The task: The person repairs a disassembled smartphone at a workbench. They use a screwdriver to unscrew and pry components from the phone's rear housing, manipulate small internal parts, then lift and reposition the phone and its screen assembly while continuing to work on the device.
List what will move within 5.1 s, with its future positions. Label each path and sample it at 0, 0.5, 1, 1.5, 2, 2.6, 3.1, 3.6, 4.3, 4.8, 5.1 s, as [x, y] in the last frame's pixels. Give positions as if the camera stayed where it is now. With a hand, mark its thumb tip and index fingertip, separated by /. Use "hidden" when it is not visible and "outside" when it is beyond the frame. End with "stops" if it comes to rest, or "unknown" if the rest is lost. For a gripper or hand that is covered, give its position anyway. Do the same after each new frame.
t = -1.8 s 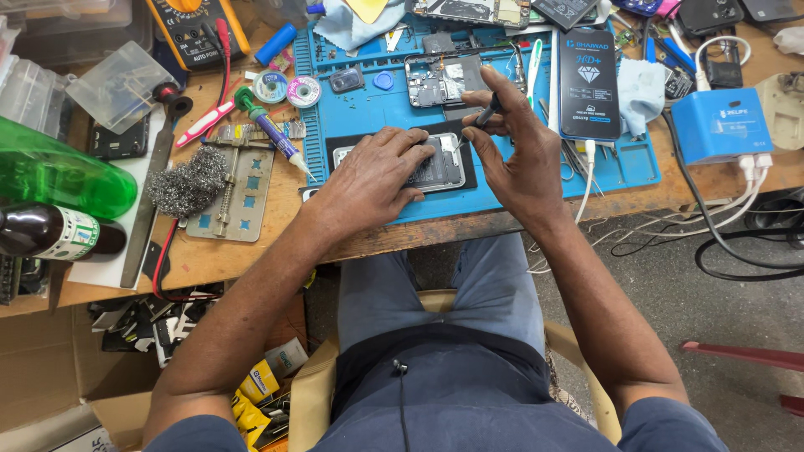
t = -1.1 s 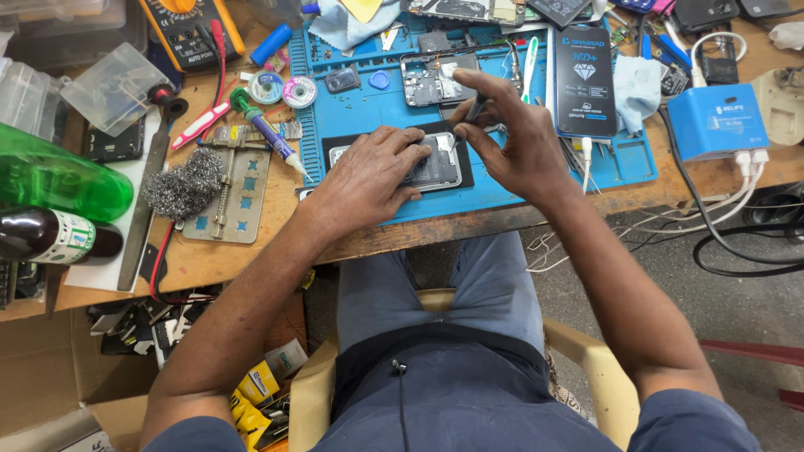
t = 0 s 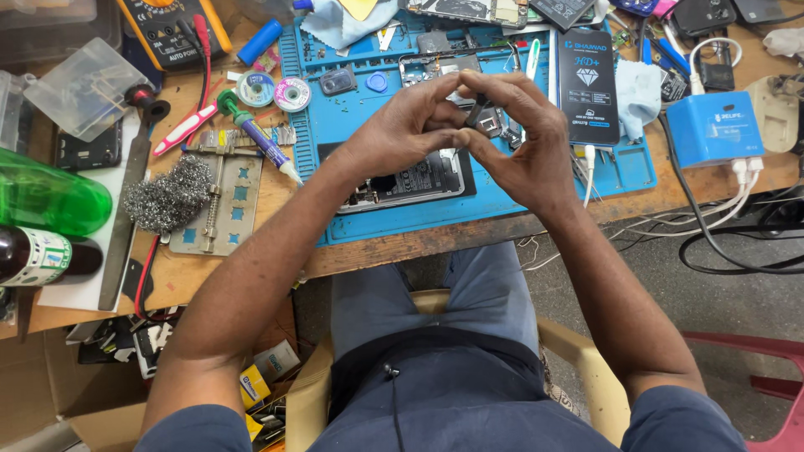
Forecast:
black precision screwdriver: [471, 116] [472, 115] [472, 114] [471, 121] [484, 117] [559, 122] [515, 128] [474, 122] [465, 113] stops
left hand: [470, 144]/[485, 83] [470, 159]/[476, 104] [470, 145]/[480, 96] [464, 157]/[477, 110] [435, 120]/[458, 93] [474, 169]/[471, 161] [428, 177]/[426, 136] [425, 190]/[422, 142] [458, 138]/[467, 78] [467, 141]/[479, 77] [465, 144]/[476, 91]
right hand: [463, 135]/[467, 78] [465, 134]/[467, 80] [467, 134]/[473, 78] [459, 145]/[475, 80] [466, 145]/[515, 65] [527, 142]/[646, 78] [494, 140]/[565, 81] [454, 137]/[487, 73] [459, 123]/[461, 56] [458, 129]/[466, 70] [466, 126]/[466, 75]

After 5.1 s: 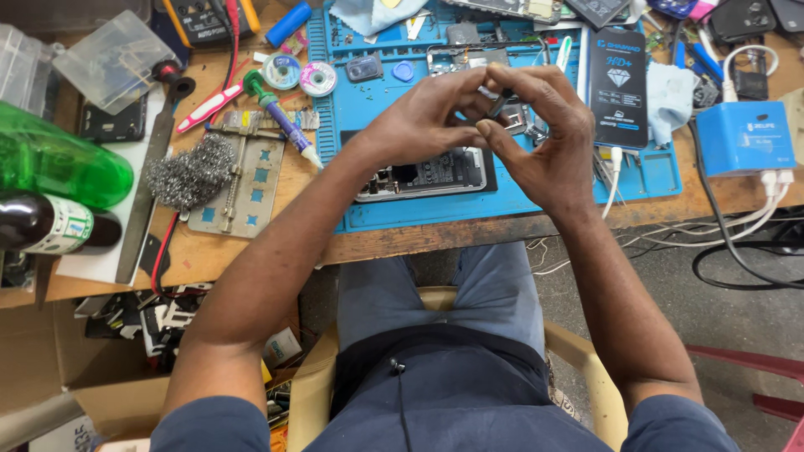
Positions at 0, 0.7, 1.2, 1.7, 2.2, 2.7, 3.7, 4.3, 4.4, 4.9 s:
smartphone with open back: [418, 171] [418, 171] [418, 171] [418, 171] [416, 171] [393, 164] [408, 173] [396, 83] [402, 96] [390, 119]
black precision screwdriver: [495, 110] [500, 109] [495, 107] [493, 109] [528, 103] [625, 135] [552, 186] [536, 160] [545, 174] [562, 179]
left hand: [485, 141]/[501, 88] [482, 136]/[497, 93] [484, 142]/[493, 98] [479, 152]/[486, 101] [464, 154]/[466, 138] [495, 170]/[509, 164] [408, 153]/[401, 145] [351, 75]/[377, 43] [342, 90]/[402, 55] [361, 114]/[364, 75]
right hand: [489, 122]/[495, 70] [477, 130]/[498, 62] [481, 131]/[505, 56] [480, 136]/[512, 61] [502, 126]/[577, 57] [574, 147]/[681, 90] [523, 184]/[525, 160] [517, 162]/[524, 143] [518, 158]/[524, 139] [492, 183]/[491, 166]

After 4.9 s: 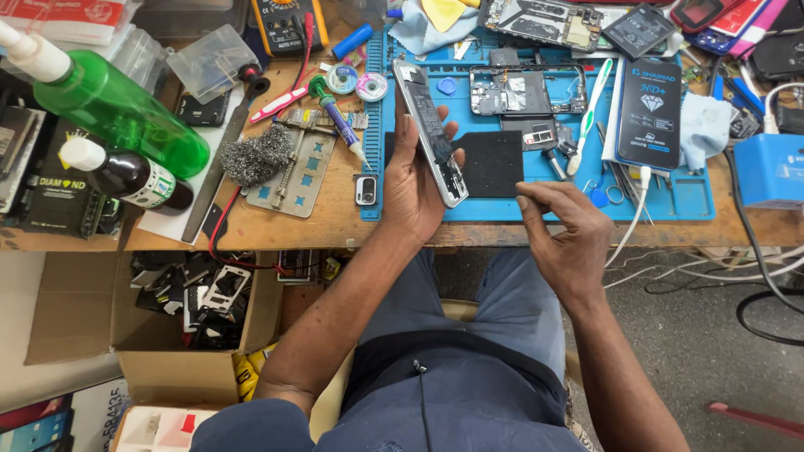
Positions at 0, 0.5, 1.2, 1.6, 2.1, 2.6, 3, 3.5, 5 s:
smartphone with open back: [430, 133] [382, 132] [415, 140] [410, 129] [286, 142] [297, 157] [304, 156] [308, 150] [323, 148]
left hand: [404, 124]/[410, 92] [354, 127]/[382, 102] [412, 146]/[393, 111] [395, 137]/[389, 100] [275, 156]/[278, 123] [291, 174]/[280, 137] [300, 173]/[286, 133] [304, 167]/[290, 130] [318, 169]/[299, 128]
right hand: [521, 198]/[521, 182] [672, 166]/[676, 149] [592, 200]/[584, 193] [609, 186]/[604, 174] [568, 202]/[559, 183] [541, 211]/[524, 193] [545, 206]/[536, 199] [543, 184]/[542, 178] [570, 171]/[558, 152]

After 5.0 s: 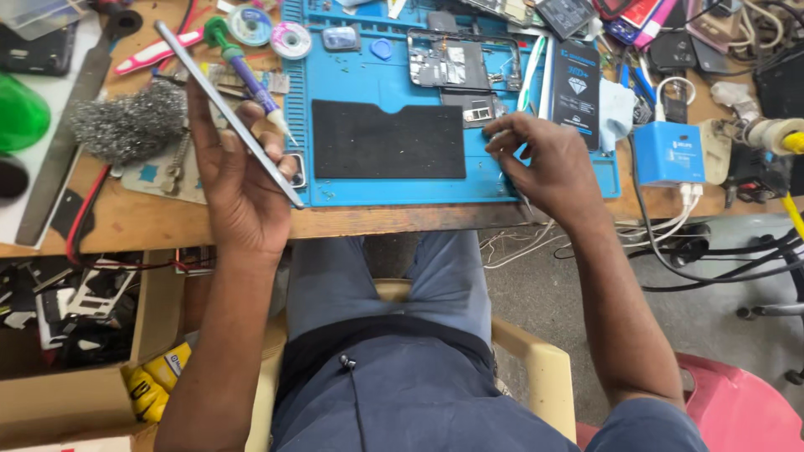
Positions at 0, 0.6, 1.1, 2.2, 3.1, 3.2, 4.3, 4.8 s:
smartphone with open back: [230, 114] [228, 117] [264, 110] [262, 112] [383, 105] [384, 107] [396, 117] [402, 117]
bent wire SIM ejector pin: hidden hidden hidden [500, 178] hidden hidden [446, 174] [452, 173]
left hand: [227, 141]/[196, 88] [225, 145]/[192, 90] [256, 129]/[214, 69] [252, 131]/[208, 75] [385, 110]/[342, 66] [388, 115]/[342, 67] [420, 134]/[348, 64] [423, 136]/[351, 63]
right hand: [497, 149]/[487, 130] [492, 157]/[470, 138] [483, 152]/[474, 107] [358, 177]/[332, 134] [488, 193]/[484, 188] [484, 191]/[482, 183] [444, 171]/[450, 161] [457, 168]/[461, 161]

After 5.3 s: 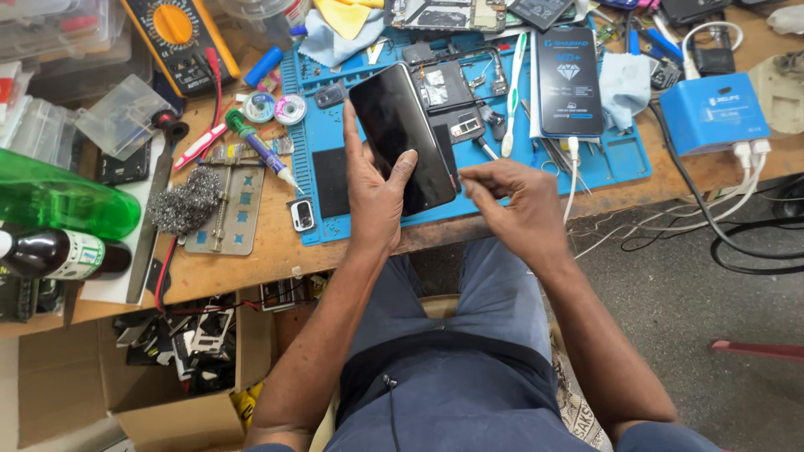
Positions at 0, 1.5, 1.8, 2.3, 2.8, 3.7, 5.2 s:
smartphone with open back: [402, 139] [205, 194] [262, 166] [340, 134] [375, 139] [393, 144] [398, 148]
SIM card tray: hidden [340, 209] [335, 225] stops
bent wire SIM ejector pin: [460, 182] [480, 183] stops
left hand: [415, 156]/[346, 101] [193, 207]/[177, 171] [250, 175]/[225, 141] [354, 137]/[293, 97] [399, 143]/[331, 89] [417, 152]/[357, 96] [424, 156]/[363, 97]
right hand: [468, 185]/[463, 172] [381, 189]/[363, 182] [382, 196]/[365, 185] [392, 198]/[380, 180] [421, 203]/[412, 191] [433, 206]/[424, 192] [434, 197]/[423, 191]

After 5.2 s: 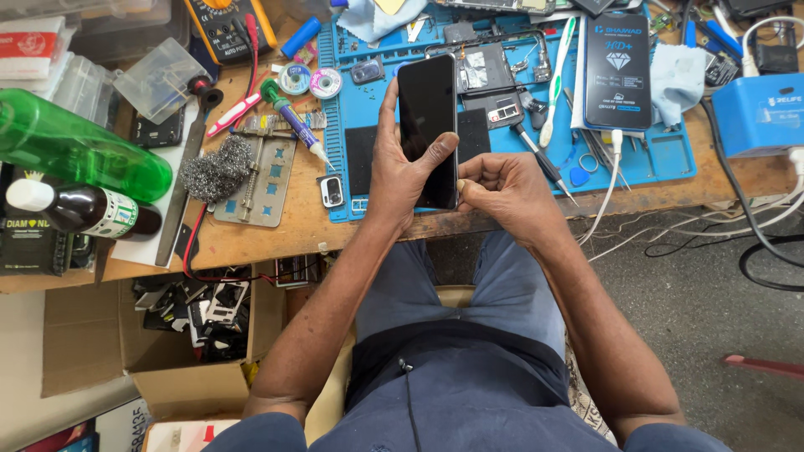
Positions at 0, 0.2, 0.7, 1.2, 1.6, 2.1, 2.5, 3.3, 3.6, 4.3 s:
smartphone with open back: [428, 132] [431, 134] [436, 139] [467, 149] [467, 150] [465, 159] [466, 177] [451, 158] [448, 157] [462, 172]
left hand: [456, 141]/[397, 77] [460, 143]/[402, 77] [461, 146]/[408, 81] [491, 179]/[450, 80] [490, 176]/[465, 73] [477, 190]/[465, 83] [466, 220]/[491, 111] [442, 190]/[486, 103] [447, 176]/[440, 141] [449, 191]/[448, 161]
right hand: [460, 185]/[450, 179] [461, 176]/[451, 168] [471, 93]/[460, 55] [504, 76]/[492, 70] [535, 116]/[524, 87] [529, 139]/[518, 115] [524, 166]/[513, 129] [514, 156]/[505, 120] [514, 163]/[504, 143] [528, 182]/[506, 168]

